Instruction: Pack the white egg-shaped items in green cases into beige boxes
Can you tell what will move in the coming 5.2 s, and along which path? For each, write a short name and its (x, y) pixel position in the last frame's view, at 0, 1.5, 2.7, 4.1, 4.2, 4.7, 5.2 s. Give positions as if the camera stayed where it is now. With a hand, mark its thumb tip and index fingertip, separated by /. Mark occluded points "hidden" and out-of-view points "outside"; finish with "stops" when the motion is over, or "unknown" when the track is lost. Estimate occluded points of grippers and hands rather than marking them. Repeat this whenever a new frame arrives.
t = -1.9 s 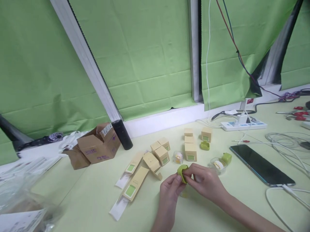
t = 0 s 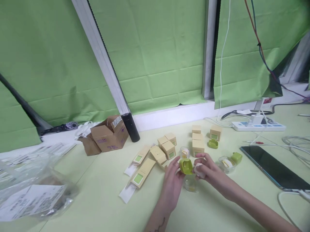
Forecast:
green plastic case: (186, 167) (185, 176) hidden (185, 180) (185, 180) (187, 178) (191, 180)
white egg-shaped item: (199, 169) (192, 175) (194, 181) (189, 179) (189, 179) (188, 177) (191, 179)
left hand: (177, 164)/(180, 157) (184, 168)/(189, 172) unknown
right hand: (198, 165)/(197, 157) (191, 181)/(185, 169) (195, 187)/(185, 181) (195, 187)/(198, 184) (196, 188)/(198, 186) (195, 186)/(199, 185) (195, 191)/(189, 169)

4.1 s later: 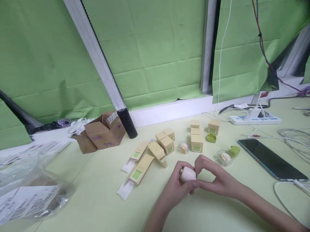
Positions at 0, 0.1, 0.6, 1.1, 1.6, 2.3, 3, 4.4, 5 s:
green plastic case: (184, 175) (184, 175) (186, 173) (190, 175) (191, 167) (191, 174) (193, 176) (192, 173) (193, 181)
beige box with green label: (156, 151) (156, 151) (156, 151) (156, 151) (156, 151) (155, 153) (153, 144) (166, 160) (166, 159)
left hand: (199, 184)/(192, 172) (199, 183)/(192, 172) (196, 179)/(187, 169) (182, 168)/(187, 164) (186, 165)/(188, 160) (159, 148)/(152, 146) (154, 147)/(144, 136) (164, 168)/(162, 150) (164, 168)/(161, 150)
right hand: (195, 182)/(197, 179) (195, 183)/(198, 181) (194, 181)/(199, 180) (194, 186)/(189, 164) (190, 174)/(185, 156) (190, 181)/(183, 171) (192, 182)/(186, 176) (192, 182)/(185, 171) (193, 192)/(183, 181)

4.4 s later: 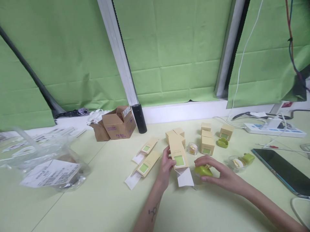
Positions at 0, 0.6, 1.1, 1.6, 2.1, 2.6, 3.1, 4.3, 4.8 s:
green plastic case: (203, 171) (203, 178) (201, 179) (203, 179) (205, 178) (202, 173) (205, 162) (202, 167) (208, 158)
clear plastic case cover: (199, 180) (199, 180) (199, 180) (200, 185) (202, 184) (201, 183) (201, 168) hidden hidden
beige box with green label: (178, 155) (177, 154) (175, 152) (175, 152) (175, 153) (178, 159) (182, 157) (180, 158) (190, 165)
left hand: (175, 162)/(173, 146) (175, 162)/(173, 146) (172, 160)/(171, 145) (172, 160)/(171, 145) (172, 160)/(171, 145) (173, 162)/(175, 150) (206, 186)/(198, 164) (201, 175)/(197, 162) (193, 172)/(188, 156)
right hand: (203, 179)/(196, 168) (203, 188)/(193, 177) (199, 188)/(190, 178) (200, 186)/(192, 179) (202, 186)/(193, 180) (199, 180)/(192, 171) (200, 160)/(197, 158) (200, 164)/(195, 159) (202, 157)/(202, 150)

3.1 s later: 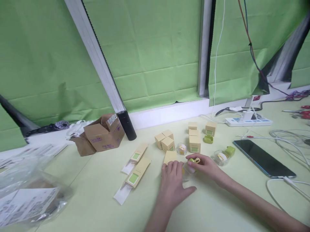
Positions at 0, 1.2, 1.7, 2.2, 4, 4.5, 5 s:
green plastic case: (193, 162) (191, 168) (196, 158) hidden hidden hidden hidden
beige box with green label: (171, 161) (169, 162) (179, 168) (190, 181) (178, 168) (181, 169) (186, 171)
left hand: (196, 187)/(186, 165) (191, 176)/(186, 164) (182, 175)/(177, 159) (193, 183)/(182, 166) (177, 163)/(178, 159) unknown
right hand: (188, 162)/(186, 159) (188, 166)/(184, 160) (190, 158)/(190, 151) (189, 164)/(188, 164) (185, 186)/(185, 184) (186, 185)/(186, 171) (192, 164)/(185, 158)

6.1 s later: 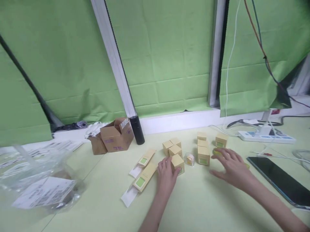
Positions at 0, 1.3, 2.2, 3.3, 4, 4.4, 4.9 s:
green plastic case: (217, 152) (217, 152) (190, 177) (179, 168) (180, 169) (191, 178) (187, 174)
left hand: (179, 168)/(172, 158) (192, 191)/(189, 178) (195, 186)/(187, 167) (177, 170)/(180, 167) (180, 172)/(182, 167) (189, 181)/(194, 172) (185, 176)/(190, 170)
right hand: (215, 173)/(213, 164) (199, 167)/(202, 171) (195, 174)/(194, 177) (203, 159)/(198, 169) (198, 171)/(199, 167) (196, 170)/(199, 169) (196, 173)/(194, 167)

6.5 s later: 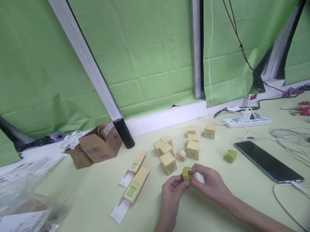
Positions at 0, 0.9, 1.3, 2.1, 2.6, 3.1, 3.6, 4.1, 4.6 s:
white egg-shaped item: (199, 178) (201, 185) (197, 178) (187, 178) (185, 183) (181, 183) (185, 188) (180, 181) hidden
green plastic case: (187, 175) (189, 187) (184, 180) (180, 178) (183, 186) (179, 185) (183, 190) (180, 183) (187, 179)
left hand: (187, 181)/(188, 177) (186, 188)/(181, 188) (181, 182)/(178, 169) (180, 177)/(182, 168) (196, 201)/(186, 170) (191, 190)/(184, 175) (192, 197)/(188, 182) (188, 188)/(181, 172) (160, 171)/(159, 165)
right hand: (189, 177)/(189, 178) (191, 197)/(183, 180) (191, 191)/(185, 169) (186, 182)/(184, 169) (187, 191)/(184, 179) (188, 184)/(187, 181) (194, 189)/(192, 189) (188, 194)/(181, 172) (187, 187)/(180, 170)

